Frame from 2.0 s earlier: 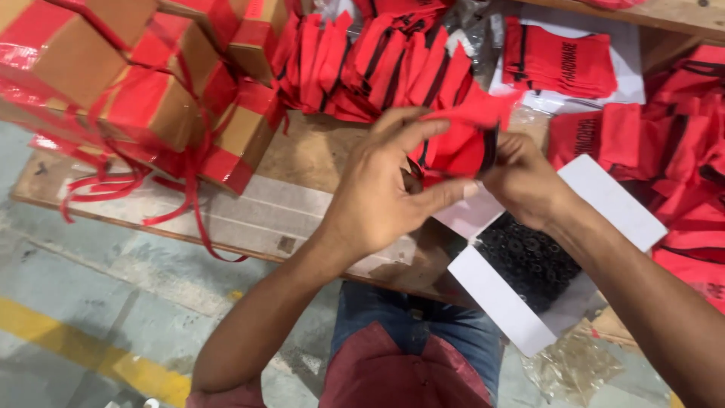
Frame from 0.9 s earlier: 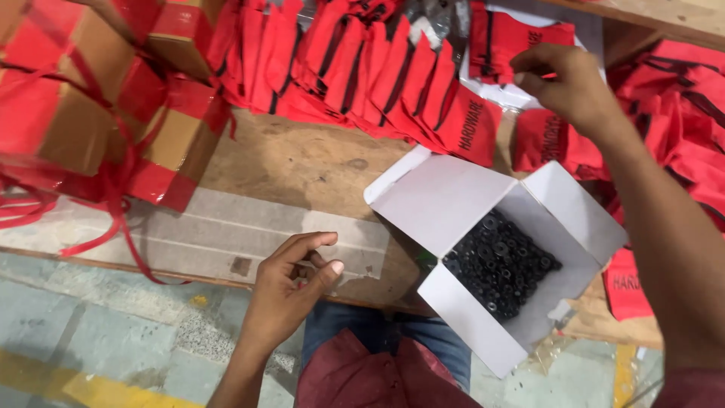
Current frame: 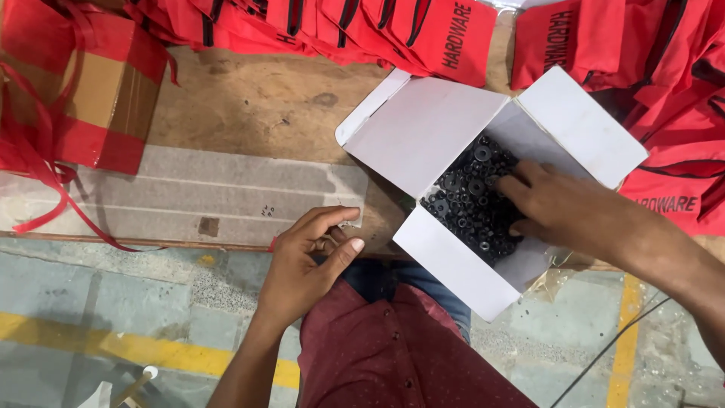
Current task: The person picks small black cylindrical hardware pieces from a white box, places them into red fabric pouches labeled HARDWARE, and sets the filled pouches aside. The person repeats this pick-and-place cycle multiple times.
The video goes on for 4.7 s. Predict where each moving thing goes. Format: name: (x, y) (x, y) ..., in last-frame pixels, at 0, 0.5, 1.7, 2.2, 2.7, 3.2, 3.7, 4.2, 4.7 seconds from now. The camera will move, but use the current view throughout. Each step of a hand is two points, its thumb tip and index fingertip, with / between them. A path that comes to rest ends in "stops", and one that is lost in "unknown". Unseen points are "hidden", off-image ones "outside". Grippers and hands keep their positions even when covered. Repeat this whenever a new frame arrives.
red HARDWARE zipper pouch: (455, 36) (455, 36) (455, 36) (457, 10) outside (315, 38) (131, 80) (124, 83) (124, 83)
left hand: (360, 244)/(360, 212) (358, 248)/(358, 217) (339, 243)/(337, 217) (334, 248)/(332, 223) (331, 247)/(329, 225) (329, 251)/(326, 227) (325, 262)/(325, 238) (334, 258)/(331, 240) (357, 240)/(355, 220)
right hand: (512, 236)/(499, 194) (492, 245)/(427, 205) (448, 26)/outside outside outside outside (13, 32)/outside (435, 139)/(413, 130) (512, 221)/(492, 179)

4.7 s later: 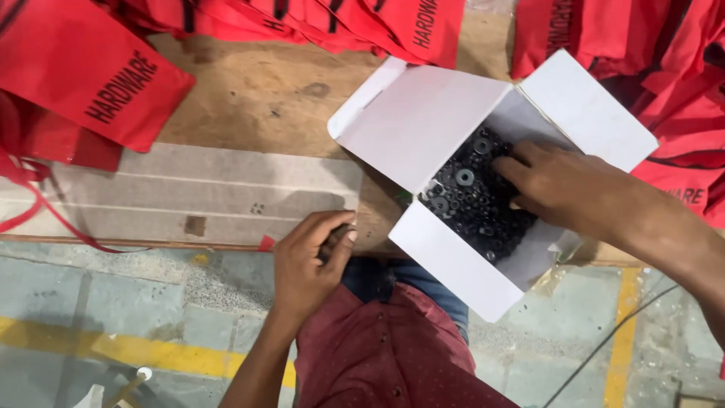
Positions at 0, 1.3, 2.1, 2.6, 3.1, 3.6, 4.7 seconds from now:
handful of small black cylindrical hardware pieces: hidden hidden hidden hidden (484, 206) (526, 186) (573, 200)
left hand: (354, 234)/(352, 213) (357, 220)/(355, 209) (355, 220)/(356, 209) (352, 219)/(353, 208) (354, 221)/(354, 210) (354, 223)/(355, 213) (367, 191)/(411, 130)
right hand: (514, 210)/(493, 167) (499, 255)/(452, 230) (477, 243)/(460, 225) (512, 247)/(472, 213) (505, 218)/(475, 201) (528, 162)/(508, 174) (551, 150)/(528, 176)

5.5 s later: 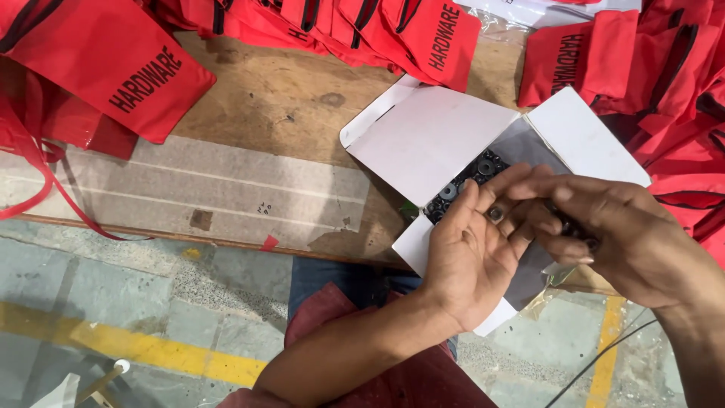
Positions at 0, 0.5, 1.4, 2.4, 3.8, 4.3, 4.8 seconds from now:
handful of small black cylindrical hardware pieces: (572, 229) (594, 229) (498, 210) (504, 212) (507, 208) stops
right hand: (563, 196)/(520, 197) (583, 191)/(542, 173) (587, 182)/(547, 169) (599, 166)/(553, 144) (595, 191)/(567, 139) (585, 195)/(553, 138) (605, 189)/(583, 138)

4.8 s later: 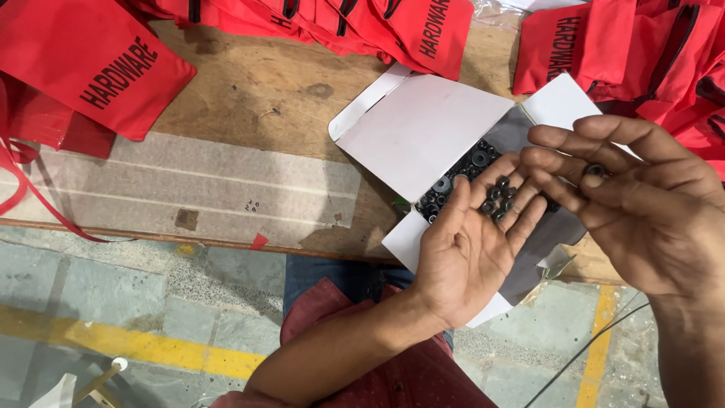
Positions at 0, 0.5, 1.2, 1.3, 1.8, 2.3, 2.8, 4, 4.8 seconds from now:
right hand: (602, 179)/(580, 125) (570, 162)/(529, 172) (579, 184)/(558, 131) (581, 196)/(569, 120) (562, 190)/(574, 129) (526, 215)/(506, 174) (532, 198)/(519, 165) (531, 234)/(528, 204) (526, 246)/(507, 192)

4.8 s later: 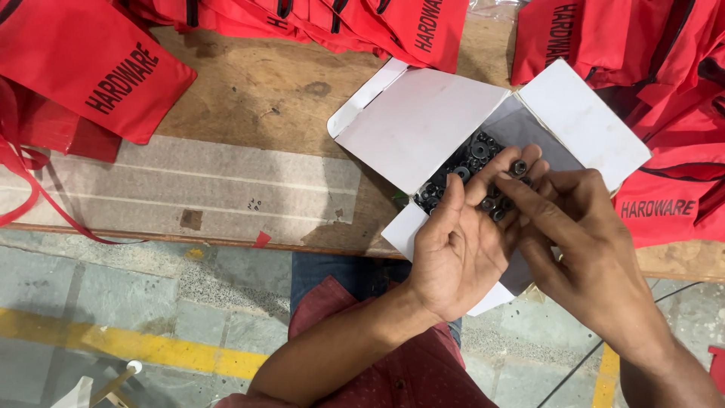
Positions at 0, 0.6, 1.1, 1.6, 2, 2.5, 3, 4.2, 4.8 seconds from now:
red HARDWARE zipper pouch: hidden hidden hidden hidden outside outside outside outside (463, 182)
handful of small black cylindrical hardware pieces: (505, 194) (507, 191) (504, 189) (508, 193) (511, 197) (515, 201) (524, 199) hidden hidden
left hand: (448, 175)/(516, 147) (448, 174)/(518, 148) (448, 172)/(518, 145) (536, 210)/(565, 163) (599, 157)/(621, 116) outside outside outside (457, 176)/(545, 139)
right hand: (526, 240)/(505, 185) (536, 237)/(518, 204) (549, 231)/(548, 206) (597, 195)/(556, 170) (557, 207)/(530, 175) (552, 181)/(515, 166) (558, 186)/(518, 165) (553, 177)/(527, 165) (560, 193)/(544, 190)

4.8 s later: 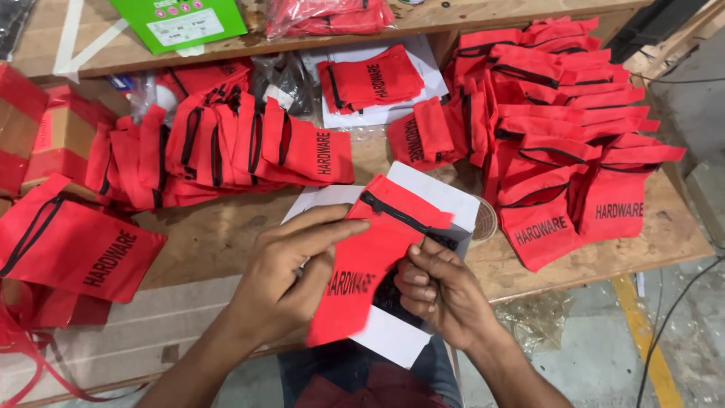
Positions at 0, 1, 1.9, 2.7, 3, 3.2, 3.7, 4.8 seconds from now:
red HARDWARE zipper pouch: (368, 258) (375, 262) (372, 226) (368, 220) (376, 221) (370, 216) (347, 195) (344, 210)
left hand: (324, 254)/(358, 221) (395, 273)/(405, 237) (356, 234)/(351, 209) (335, 257)/(352, 220) (379, 266)/(356, 245) (357, 235)/(354, 226) (349, 225)/(360, 189) (371, 246)/(382, 198)
right hand: (416, 247)/(405, 248) (407, 264)/(393, 270) (403, 251)/(396, 263) (419, 249)/(406, 260) (424, 240)/(410, 253) (417, 241)/(402, 255) (437, 229)/(409, 225) (433, 183)/(394, 182)

